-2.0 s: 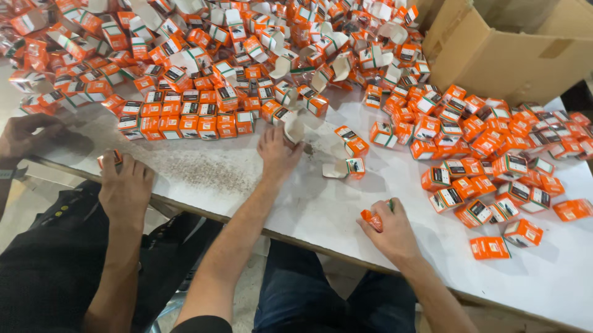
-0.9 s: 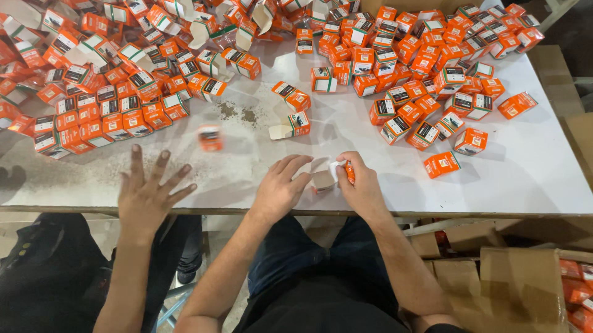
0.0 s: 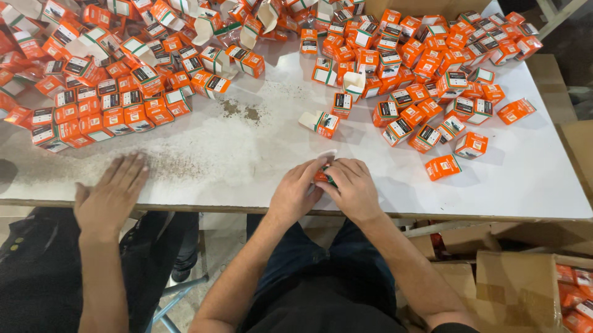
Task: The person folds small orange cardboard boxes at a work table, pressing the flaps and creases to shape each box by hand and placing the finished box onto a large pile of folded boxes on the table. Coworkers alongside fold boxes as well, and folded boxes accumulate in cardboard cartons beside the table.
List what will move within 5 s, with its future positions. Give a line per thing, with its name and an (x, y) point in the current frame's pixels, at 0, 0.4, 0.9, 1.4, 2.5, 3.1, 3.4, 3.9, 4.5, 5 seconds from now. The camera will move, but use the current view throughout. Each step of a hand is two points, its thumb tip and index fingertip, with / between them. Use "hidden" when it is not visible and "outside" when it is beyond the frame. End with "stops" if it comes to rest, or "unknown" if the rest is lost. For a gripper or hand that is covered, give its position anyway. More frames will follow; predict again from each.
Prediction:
small orange cardboard box: (324, 174) (325, 172) (321, 171) (324, 168) (326, 177) (324, 175) (325, 169) (337, 182) (427, 157) (427, 157)
small orange cardboard box: (322, 123) (322, 123) (322, 123) (322, 123) (322, 123) (322, 123) (322, 123) (322, 123) (284, 110) (256, 67)
left hand: (321, 189)/(324, 157) (323, 191)/(323, 164) (321, 189)/(317, 169) (315, 191)/(323, 173) (320, 193)/(318, 176) (318, 195)/(318, 187) (315, 191)/(312, 174) (307, 172)/(313, 154) (301, 134)/(297, 118) (299, 121)/(290, 106)
right hand: (321, 181)/(329, 168) (339, 181)/(336, 170) (329, 180)/(327, 165) (328, 182)/(330, 163) (331, 187)/(325, 174) (330, 194)/(323, 178) (319, 178)/(317, 156) (325, 189)/(339, 175) (304, 106)/(308, 96) (270, 50)/(267, 23)

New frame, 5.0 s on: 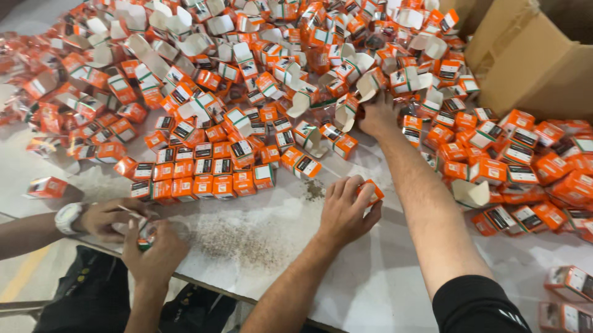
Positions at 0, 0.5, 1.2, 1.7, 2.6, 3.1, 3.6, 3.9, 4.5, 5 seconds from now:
small orange cardboard box: (371, 192) (351, 179) (359, 253) (398, 277) (400, 285) (398, 277) (403, 283) (404, 287) (405, 279) (411, 285)
orange plastic packet: hidden hidden (413, 247) (432, 276) (423, 285) (426, 274) (418, 285) (404, 278) (401, 273) (407, 277)
left hand: (377, 203)/(372, 188) (360, 182)/(347, 159) (367, 263)/(346, 235) (386, 291)/(406, 269) (392, 286)/(391, 277) (389, 286)/(397, 257) (393, 294)/(405, 253) (397, 294)/(401, 270) (397, 293)/(400, 272) (393, 296)/(402, 279)
right hand: (354, 116)/(356, 90) (349, 170)/(347, 152) (390, 266)/(411, 249) (425, 259)/(423, 244) (405, 278)/(409, 258) (412, 269)/(431, 249) (415, 299)/(423, 282) (399, 297)/(407, 269) (403, 282)/(409, 270) (404, 288)/(425, 264)

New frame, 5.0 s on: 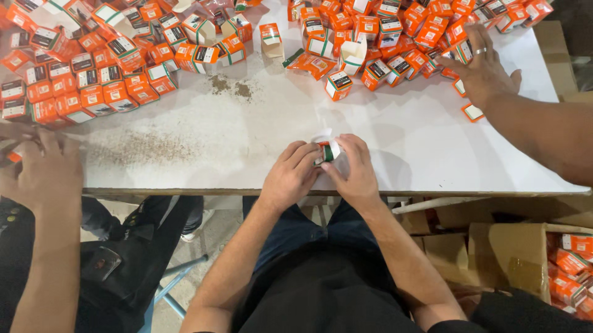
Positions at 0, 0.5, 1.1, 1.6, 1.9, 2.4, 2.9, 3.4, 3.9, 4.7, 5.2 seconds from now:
small orange cardboard box: (326, 153) (325, 157) (320, 157) (373, 121) (411, 87) (411, 87) (411, 87) (411, 87) (411, 87) (411, 87) hidden
orange plastic packet: (310, 65) (310, 65) (310, 65) (310, 65) (319, 69) (318, 168) (313, 165) (349, 174) (344, 161) (340, 154) (325, 155)
small orange cardboard box: (352, 56) (352, 56) (352, 56) (352, 56) (352, 56) (352, 56) (352, 49) (315, 156) (322, 158) (318, 153) (323, 155)
left hand: (317, 171)/(320, 152) (316, 171)/(314, 158) (317, 174)/(314, 164) (307, 146)/(316, 118) (319, 77)/(325, 61) (317, 121)/(312, 114) (349, 63)/(346, 56) (315, 170)/(311, 149) (313, 162)/(305, 161) (325, 172)/(318, 136) (325, 173)/(323, 144)
right hand: (326, 163)/(339, 138) (331, 164)/(331, 145) (325, 176)/(322, 159) (365, 143)/(385, 119) (356, 158)/(361, 142) (322, 178)/(313, 154) (320, 176)/(310, 158) (329, 160)/(344, 169) (335, 156)/(338, 153) (345, 168)/(342, 150) (328, 155)/(329, 150)

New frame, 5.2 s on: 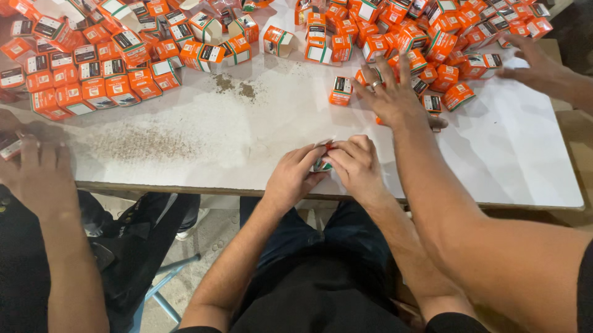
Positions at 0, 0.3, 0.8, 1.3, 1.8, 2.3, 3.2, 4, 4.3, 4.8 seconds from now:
small orange cardboard box: (323, 159) (323, 158) (328, 158) (325, 165) (325, 166) (325, 165) (361, 120) stops
small orange cardboard box: (278, 42) (278, 42) (278, 42) (278, 42) (278, 42) (278, 42) hidden hidden (214, 155) (296, 162)
orange plastic packet: hidden hidden hidden hidden hidden hidden hidden (291, 108) (261, 125) (336, 175)
left hand: (324, 177)/(324, 148) (324, 174)/(319, 151) (320, 176)/(323, 157) (320, 181)/(315, 165) (320, 179)/(315, 156) (321, 181)/(317, 164) (299, 36)/outside (270, 124)/(278, 107) (209, 148)/(212, 142) (285, 156)/(283, 149)
right hand: (328, 159)/(329, 154) (326, 170)/(327, 151) (333, 169)/(336, 148) (332, 175)/(330, 157) (324, 180)/(328, 165) (327, 173)/(329, 166) (347, 174)/(348, 162) (311, 159)/(307, 138) (255, 135)/(262, 116) (337, 160)/(331, 150)

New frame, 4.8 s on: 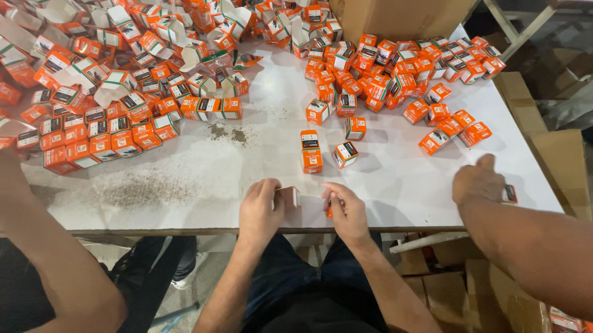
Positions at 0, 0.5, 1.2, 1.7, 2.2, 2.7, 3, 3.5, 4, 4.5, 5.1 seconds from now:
small orange cardboard box: (346, 154) (346, 154) (346, 154) (346, 154) (346, 154) (346, 154) (346, 154) (346, 154) (346, 154) (346, 154) (375, 153)
small orange cardboard box: (287, 197) (318, 202) (321, 198) (318, 194) (318, 195) (319, 186) (321, 189) (321, 199) (319, 200) (310, 193) (350, 179)
orange plastic packet: (330, 208) (339, 202) (353, 210) (321, 197) (318, 196) (320, 185) (322, 190) hidden hidden hidden hidden
small orange cardboard box: (311, 160) (311, 160) (311, 160) (311, 160) (311, 160) (311, 160) (311, 160) (311, 160) (311, 160) (311, 160) (334, 144)
left hand: (278, 193)/(276, 186) (307, 198)/(302, 193) (319, 213)/(317, 186) (318, 214)/(316, 190) (320, 211)/(317, 187) (314, 207)/(313, 189) (311, 213)/(318, 197) (316, 215)/(309, 203) (317, 216)/(317, 203) (306, 210)/(304, 195) (329, 170)/(338, 156)
right hand: (329, 193)/(322, 184) (330, 196)/(337, 187) (341, 220)/(363, 198) (330, 211)/(322, 193) (323, 195)/(324, 187) (322, 204)/(320, 189) (328, 202)/(329, 184) (329, 204)/(330, 188) (324, 211)/(321, 200) (306, 195)/(301, 172) (342, 187)/(345, 168)

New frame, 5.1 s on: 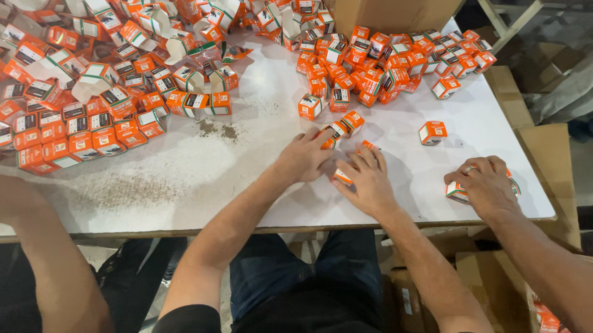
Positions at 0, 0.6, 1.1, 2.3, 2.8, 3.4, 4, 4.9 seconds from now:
small orange cardboard box: (369, 149) (409, 138) hidden hidden hidden hidden hidden hidden
small orange cardboard box: (327, 140) (291, 152) (300, 167) (257, 140) (272, 167) (298, 188) (300, 191) (301, 181)
orange plastic packet: hidden hidden hidden (285, 167) (294, 206) (327, 191) (316, 201) (306, 185)
left hand: (322, 166)/(331, 152) (294, 166)/(301, 137) (307, 180)/(312, 154) (272, 153)/(258, 140) (272, 182)/(266, 172) (293, 206)/(299, 198) (304, 207)/(294, 186) (311, 201)/(304, 174)
right hand: (335, 183)/(338, 164) (258, 81)/(261, 57) (203, 71)/(203, 51) (291, 190)/(297, 159) (285, 213)/(289, 194) (313, 190)/(319, 178) (310, 191)/(314, 192) (312, 195)/(309, 181)

